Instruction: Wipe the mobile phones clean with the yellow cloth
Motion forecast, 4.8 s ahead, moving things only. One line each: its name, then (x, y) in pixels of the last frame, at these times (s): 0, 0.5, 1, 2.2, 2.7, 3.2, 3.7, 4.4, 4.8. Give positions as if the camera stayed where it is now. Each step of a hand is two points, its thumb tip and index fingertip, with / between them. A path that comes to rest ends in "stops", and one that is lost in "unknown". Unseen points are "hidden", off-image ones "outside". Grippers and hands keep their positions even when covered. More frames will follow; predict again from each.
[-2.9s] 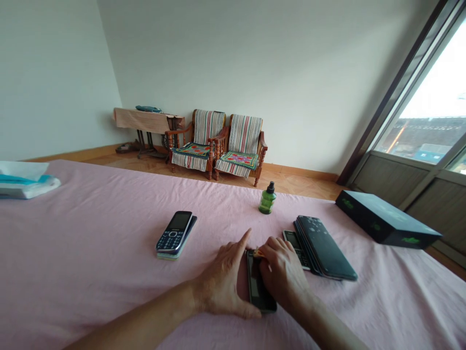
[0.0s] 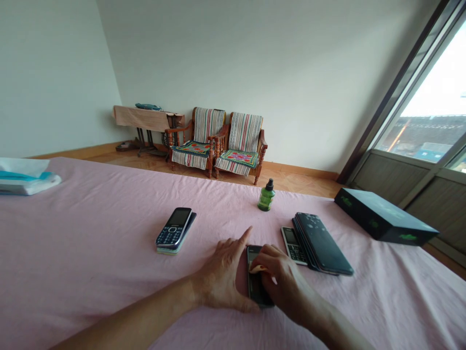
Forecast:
yellow cloth: (258, 270) (256, 269) (258, 272) (264, 279) (269, 285) (274, 292) (280, 299) (277, 301) (272, 300)
left hand: (257, 313)/(252, 227) (259, 314)/(252, 228) (258, 314)/(252, 227) (258, 311)/(252, 228) (259, 313)/(250, 228) (260, 315)/(251, 228) (260, 319)/(254, 230) (260, 320)/(257, 233) (261, 318)/(260, 248)
right hand: (271, 278)/(254, 279) (255, 272)/(252, 274) (266, 276)/(251, 279) (267, 279)/(255, 293) unknown

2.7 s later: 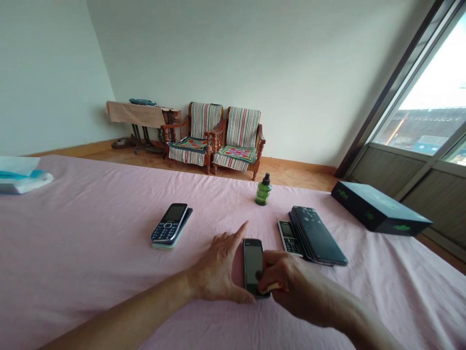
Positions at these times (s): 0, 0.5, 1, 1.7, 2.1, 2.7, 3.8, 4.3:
yellow cloth: (263, 277) (269, 283) (274, 290) (272, 292) (267, 291) (275, 292) (273, 258) (266, 258)
small black touchscreen phone: (255, 267) (254, 267) (255, 268) (255, 268) (255, 267) (256, 267) (254, 246) (253, 244)
left hand: (254, 304)/(245, 222) (255, 306)/(246, 222) (255, 309)/(249, 224) (255, 311)/(252, 227) (256, 309)/(256, 241) (263, 309)/(253, 268) (248, 265)/(250, 274) (251, 269)/(255, 273)

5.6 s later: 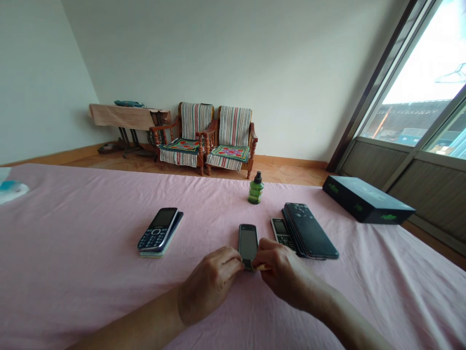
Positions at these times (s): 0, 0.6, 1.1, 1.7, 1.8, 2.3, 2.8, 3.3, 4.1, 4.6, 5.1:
yellow cloth: (261, 267) (252, 269) (259, 267) (255, 266) (249, 267) (253, 266) (261, 267) (264, 266) (264, 271) (262, 259) (263, 253)
right hand: (268, 271)/(254, 279) (260, 268)/(250, 278) (263, 268)/(252, 277) (259, 265)/(250, 277) (254, 263)/(245, 275) (257, 264)/(247, 274) (266, 269)/(254, 278) (272, 272)/(257, 279) (273, 277)/(256, 286) (271, 262)/(256, 269) (270, 257)/(256, 261)

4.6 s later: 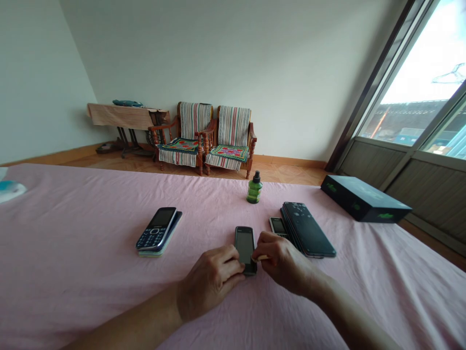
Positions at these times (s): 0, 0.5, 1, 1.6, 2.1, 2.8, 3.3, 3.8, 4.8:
yellow cloth: (261, 258) (261, 252) (266, 260) (266, 262) (260, 238) (257, 237) (254, 234) (247, 239) (252, 266)
small black touchscreen phone: (245, 250) (247, 250) (249, 259) stops
left hand: (245, 274)/(247, 276) (243, 274)/(248, 275) (250, 288)/(252, 288) (250, 289)/(251, 287) (248, 286)/(252, 285) (247, 287)/(252, 287) (248, 286)/(251, 288) (248, 284)/(251, 287) (244, 283)/(243, 264)
right hand: (270, 261)/(254, 268) (268, 255)/(254, 260) (272, 264)/(257, 272) (273, 267)/(259, 276) (264, 240)/(253, 244) (262, 241)/(251, 245) (257, 236)/(246, 240) (253, 240)/(241, 246) (259, 269)/(241, 276)

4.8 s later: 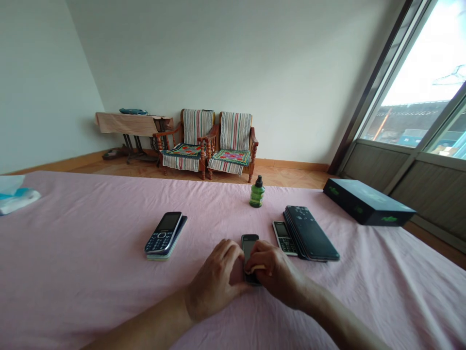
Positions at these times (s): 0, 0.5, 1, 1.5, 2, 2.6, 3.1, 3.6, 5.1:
yellow cloth: (256, 268) (254, 250) (255, 257) (255, 243) (256, 244) (257, 251) (252, 246) (251, 255) (247, 240)
left hand: (249, 286)/(248, 267) (254, 291)/(256, 268) (253, 291)/(257, 267) (252, 291)/(254, 269) (252, 292)/(254, 268) (252, 291)/(253, 270) (252, 294)/(253, 270) (248, 289)/(250, 255) (254, 290)/(257, 254)
right hand: (263, 272)/(246, 279) (258, 251)/(246, 257) (261, 259)/(247, 262) (261, 247)/(249, 250) (262, 247)/(248, 247) (262, 254)/(248, 256) (257, 247)/(243, 250) (255, 255)/(242, 260) (253, 239)/(245, 248)

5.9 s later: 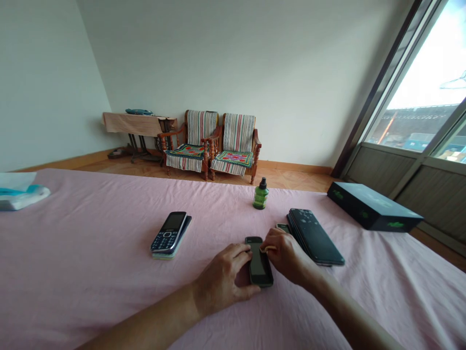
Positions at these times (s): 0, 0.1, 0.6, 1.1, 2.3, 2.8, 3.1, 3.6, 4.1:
yellow cloth: (268, 249) (271, 258) (264, 240) (282, 291) (269, 287) (266, 291) (259, 250) (255, 259) (267, 293)
left hand: (256, 293)/(259, 258) (256, 293)/(258, 257) (256, 294)/(259, 258) (258, 295)/(259, 257) (257, 301)/(259, 262) stops
right hand: (273, 250)/(261, 255) (277, 259)/(263, 266) (269, 242)/(259, 248) (286, 288)/(271, 299) (271, 286)/(256, 295) (262, 283)/(254, 300) (264, 250)/(251, 256) (255, 257)/(245, 264) (270, 296)/(254, 305)

